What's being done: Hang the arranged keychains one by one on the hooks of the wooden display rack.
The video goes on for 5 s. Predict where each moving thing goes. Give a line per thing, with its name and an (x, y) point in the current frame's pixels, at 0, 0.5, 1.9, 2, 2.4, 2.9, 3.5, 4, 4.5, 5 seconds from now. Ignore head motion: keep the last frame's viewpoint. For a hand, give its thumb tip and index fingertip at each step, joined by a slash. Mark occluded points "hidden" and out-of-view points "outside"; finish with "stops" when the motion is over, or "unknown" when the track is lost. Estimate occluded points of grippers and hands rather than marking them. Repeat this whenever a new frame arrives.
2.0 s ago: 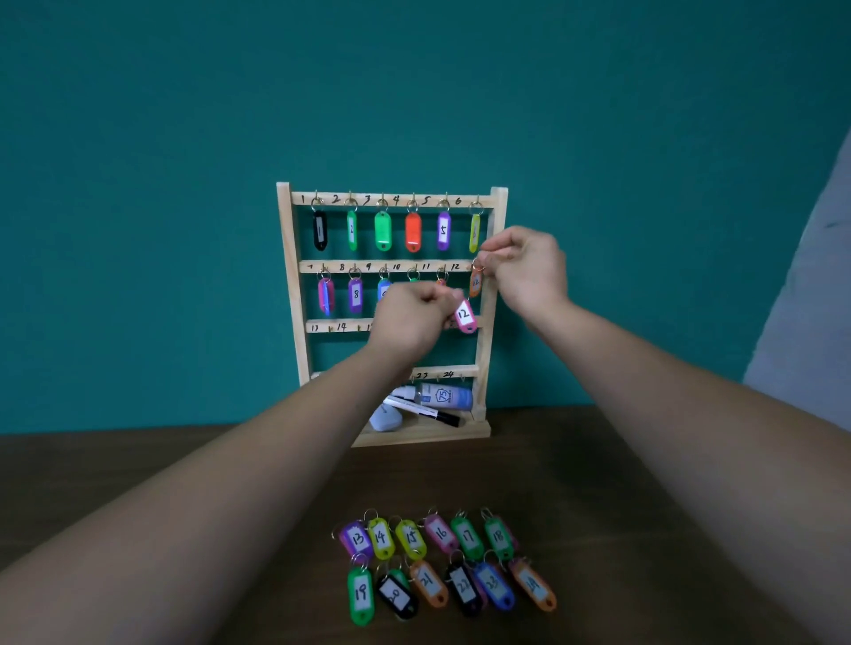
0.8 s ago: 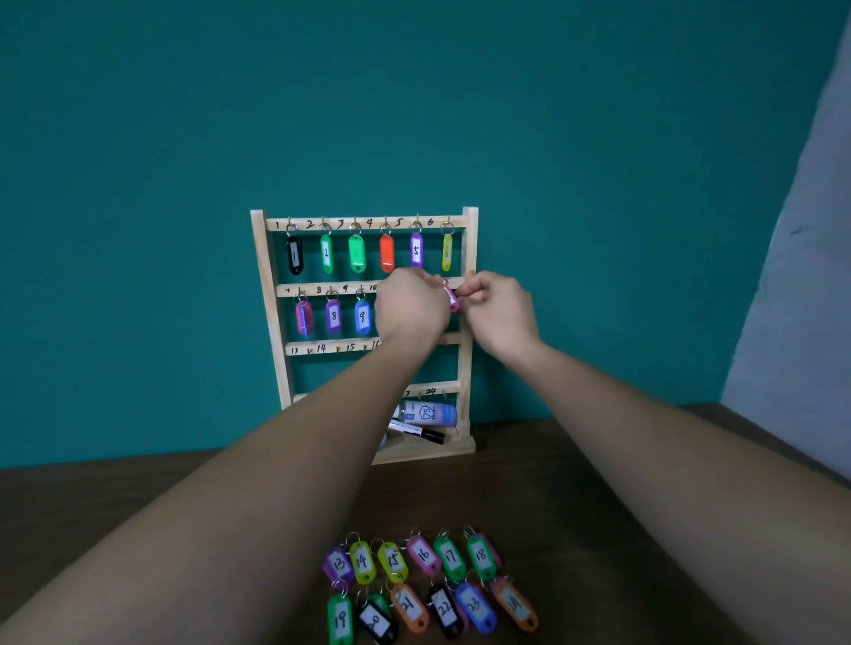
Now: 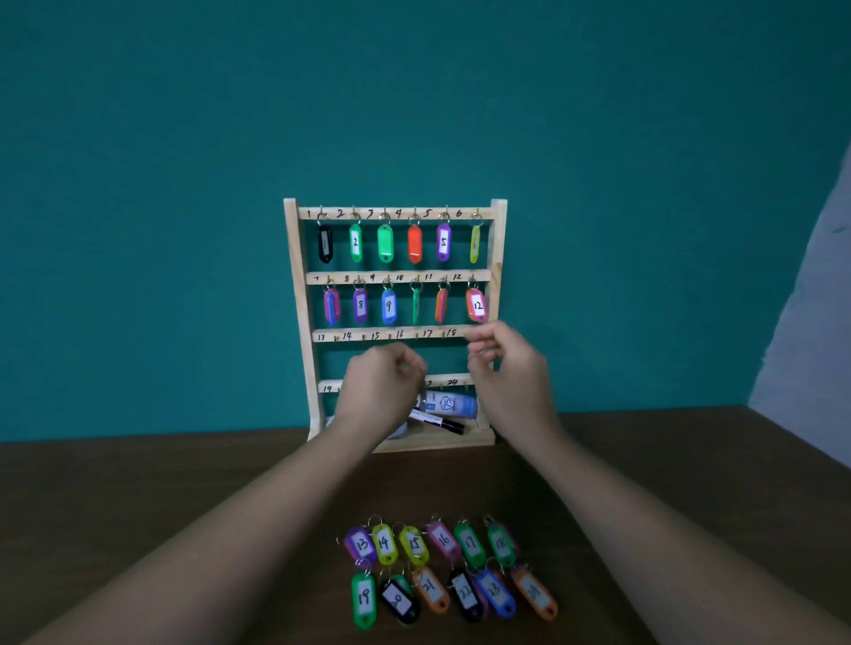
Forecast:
purple key tag numbered 13: (360, 544) (360, 544) (360, 544) (360, 544) (360, 544) (360, 544) (350, 551) (335, 432) (323, 361) (328, 359)
pink key tag: hidden hidden hidden (339, 507) (353, 497) (372, 483) (393, 467) (370, 377) (348, 351) (348, 366)
left hand: (407, 369)/(422, 380) (353, 483)/(361, 484) (328, 500)/(334, 498) (334, 493)/(336, 492) (337, 471)/(340, 468) (342, 473)/(341, 468) (352, 532)/(350, 527) (321, 419)/(321, 422) (323, 336)/(322, 345) (329, 331)/(320, 353)
right hand: (479, 354)/(468, 343) (391, 466)/(383, 457) (330, 514)/(337, 508) (329, 520)/(337, 505) (337, 488)/(335, 481) (348, 486)/(348, 493) (373, 468)/(373, 476) (354, 369)/(355, 379) (335, 341)/(335, 358) (335, 365)/(342, 382)

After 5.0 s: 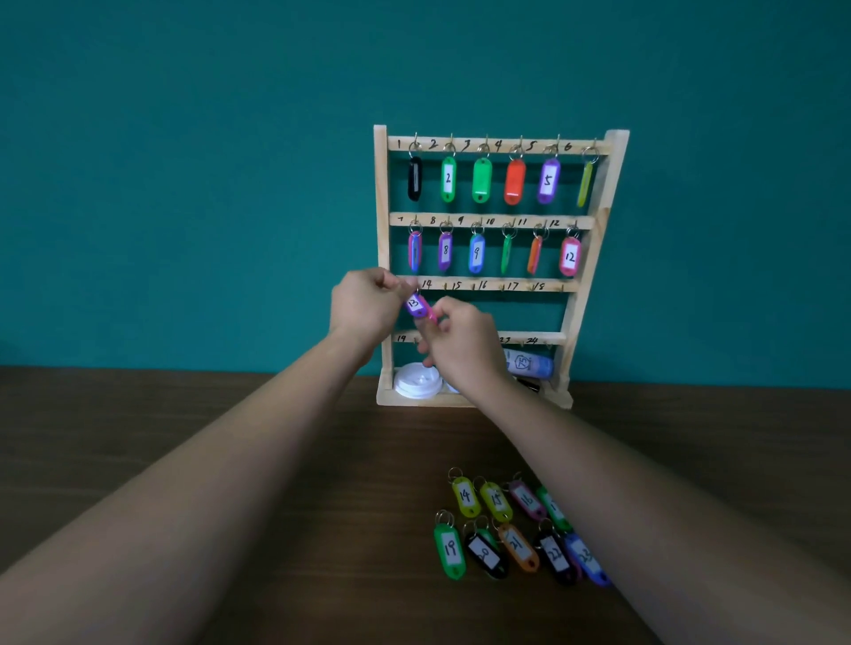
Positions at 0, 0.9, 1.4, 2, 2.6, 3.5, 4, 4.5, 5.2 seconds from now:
yellow key tag numbered 14: (465, 496) (465, 496) (452, 493) (450, 444) (438, 429) (427, 314) (449, 305) (454, 307) (445, 313)
yellow key tag numbered 14: hidden hidden (470, 492) (465, 442) (464, 427) (447, 308) (456, 319) hidden hidden
left hand: (413, 277)/(403, 299) (466, 481)/(457, 459) (450, 465)/(455, 467) (450, 420)/(442, 422) (436, 404)/(435, 408) (434, 288)/(419, 296) (449, 280)/(441, 291) (445, 301)/(437, 298) (495, 484)/(490, 461)
right hand: (419, 314)/(426, 332) (471, 456)/(466, 453) (461, 458)/(463, 459) (460, 424)/(456, 426) (460, 402)/(452, 403) (456, 280)/(452, 300) (468, 319)/(463, 309) (491, 367)/(487, 362) (497, 490)/(497, 471)

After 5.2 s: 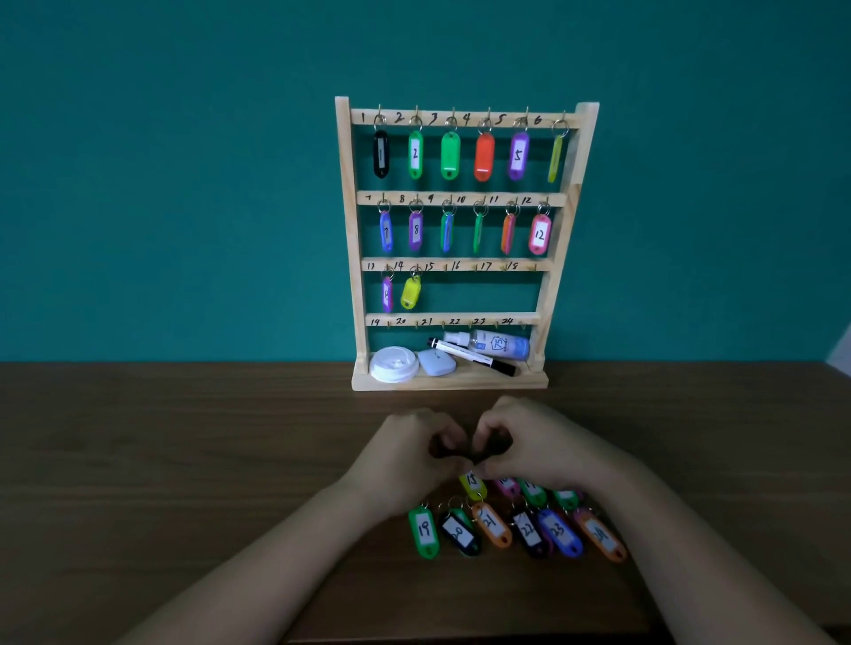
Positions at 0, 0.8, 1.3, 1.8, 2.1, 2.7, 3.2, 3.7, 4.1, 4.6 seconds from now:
yellow key tag numbered 15: (473, 484) (455, 477) (439, 475) (442, 474) (439, 471) (422, 398) (427, 306) (440, 289) (449, 293) (447, 295)
yellow key tag numbered 15: hidden hidden (454, 467) (456, 421) (458, 395) (461, 345) (450, 290) (454, 296) hidden hidden
left hand: (469, 464)/(464, 442) (451, 456)/(449, 443) (440, 440)/(441, 426) (431, 456)/(418, 448) (426, 444)/(421, 445) (407, 379)/(411, 382) (418, 276)/(428, 282) (422, 260)/(440, 270) (432, 288)/(439, 287) (473, 442)/(476, 435)
right hand: (471, 470)/(471, 452) (451, 459)/(456, 449) (454, 442)/(454, 442) (435, 448)/(448, 439) (432, 450)/(437, 436) (455, 324)/(455, 321) (454, 267)/(455, 271) (471, 302)/(468, 296) (480, 353)/(480, 347) (497, 450)/(492, 435)

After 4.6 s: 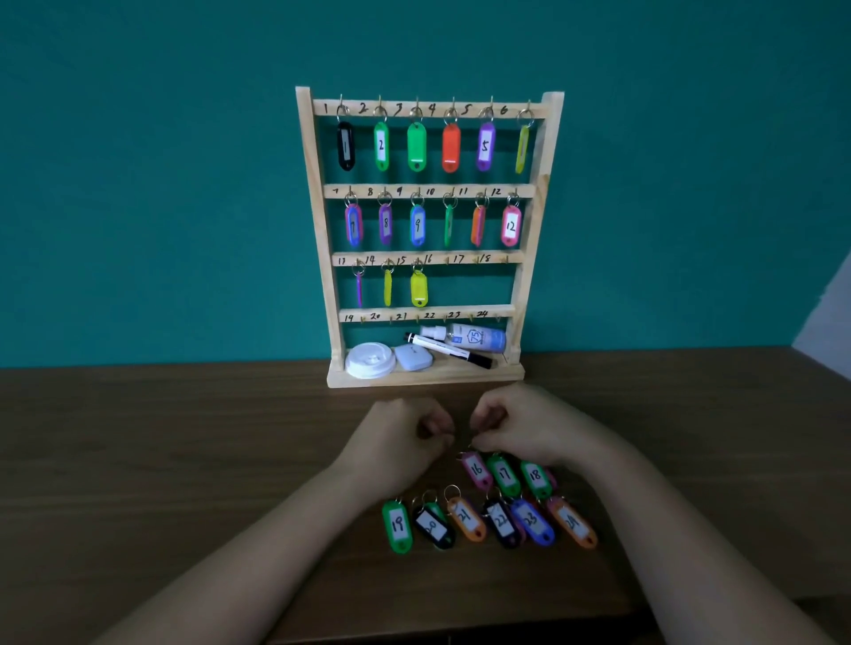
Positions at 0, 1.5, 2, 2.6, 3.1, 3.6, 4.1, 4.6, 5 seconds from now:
pink key tag numbered 16: (476, 469) (437, 317) (439, 279) (444, 283) stops
green key tag numbered 17: (504, 475) (504, 475) (504, 475) (504, 475) (504, 475) (503, 476) (496, 469) (455, 434) (454, 422)
green key tag numbered 17: hidden hidden hidden hidden hidden hidden hidden (470, 430) (454, 423)
left hand: (448, 436)/(451, 428) (431, 290)/(435, 299) (445, 250)/(442, 258) (443, 259)/(435, 260) (435, 386)/(435, 384) (446, 442)/(449, 438) (448, 443)/(453, 440) (451, 414)/(446, 403) (448, 407)/(444, 403)
right hand: (472, 442)/(467, 428) (456, 255)/(451, 264) (465, 262)/(451, 278) (479, 278)/(467, 286) (484, 409)/(476, 407) (497, 462)/(483, 446) (486, 447)/(476, 444) (459, 410)/(454, 403) (454, 402)/(453, 390)

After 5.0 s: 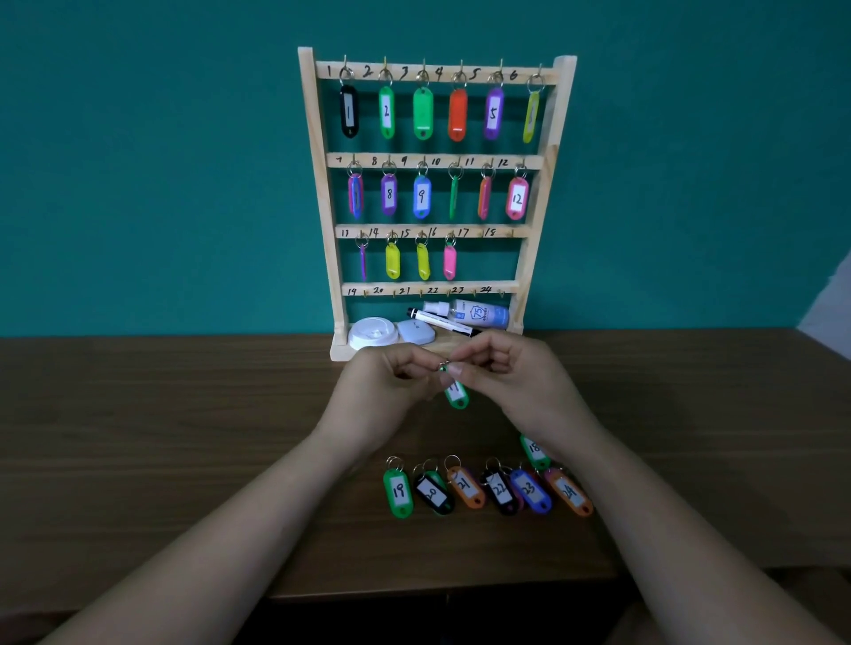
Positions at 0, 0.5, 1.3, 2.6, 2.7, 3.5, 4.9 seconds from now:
green key tag numbered 17: (456, 392) (461, 369) (479, 250) hidden hidden hidden hidden
green key tag numbered 17: (456, 394) (436, 384) (445, 290) (478, 260) stops
green key tag numbered 18: (535, 452) (535, 452) (535, 452) (535, 452) (534, 448) (525, 444) (467, 402)
pink key tag numbered 18: (550, 451) (550, 451) (550, 451) (550, 451) (550, 451) hidden (449, 404)
left hand: (450, 378)/(446, 374) (436, 353)/(435, 362) (456, 257)/(445, 269) (464, 338)/(467, 338) (453, 371)/(460, 369) (460, 410)/(463, 410) (453, 379)/(450, 377)
right hand: (456, 373)/(456, 361) (465, 350)/(461, 348) (491, 226)/(486, 230) (522, 396)/(521, 388) (525, 422)/(530, 405) (521, 443)/(515, 424) (461, 381)/(458, 372)

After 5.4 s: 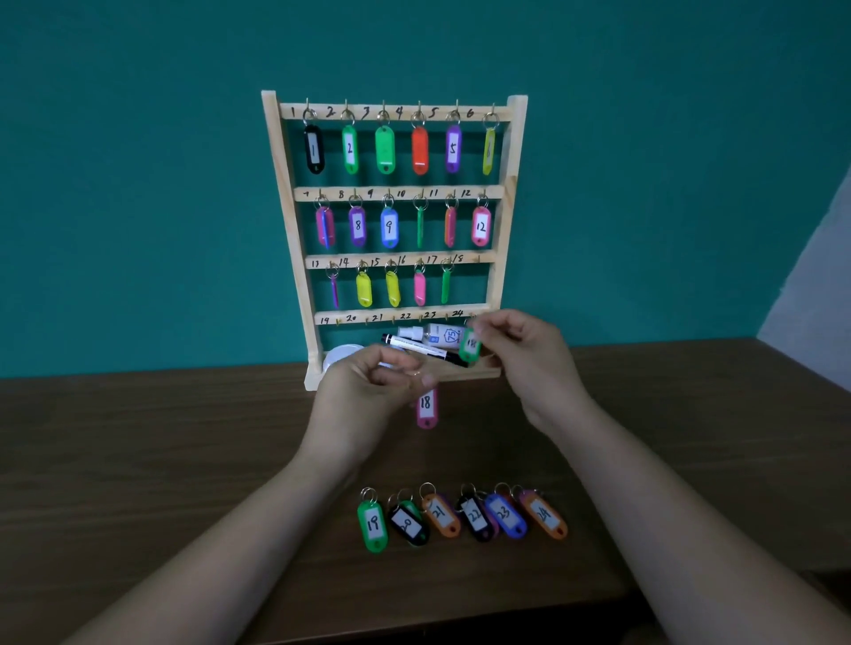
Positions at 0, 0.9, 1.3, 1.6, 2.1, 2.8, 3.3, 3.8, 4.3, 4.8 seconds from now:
green key tag numbered 18: (471, 344) (475, 278) hidden hidden hidden hidden hidden hidden hidden hidden
pink key tag numbered 18: (427, 407) (444, 345) (473, 278) stops
green key tag numbered 19: (372, 525) (372, 525) (372, 525) (372, 525) (372, 525) (372, 525) (368, 514) (346, 397) (338, 332) hidden
green key tag numbered 19: hidden hidden hidden hidden hidden hidden hidden (339, 417) (325, 339) (330, 337)
left hand: (430, 381)/(418, 374) (455, 317)/(449, 323) (484, 250)/(476, 260) (486, 247)/(478, 262) (440, 313)/(446, 320) (372, 493)/(369, 476) (368, 489)/(356, 482) (330, 398)/(325, 396) (317, 318)/(316, 320) (325, 311)/(321, 316)
right hand: (480, 327)/(471, 324) (493, 274)/(487, 275) (493, 334)/(486, 333) (497, 344)/(488, 342) (461, 374)/(454, 370) (377, 497)/(376, 478) (364, 493)/(368, 487) (357, 369)/(359, 375) (348, 313)/(344, 318) (351, 318)/(350, 333)

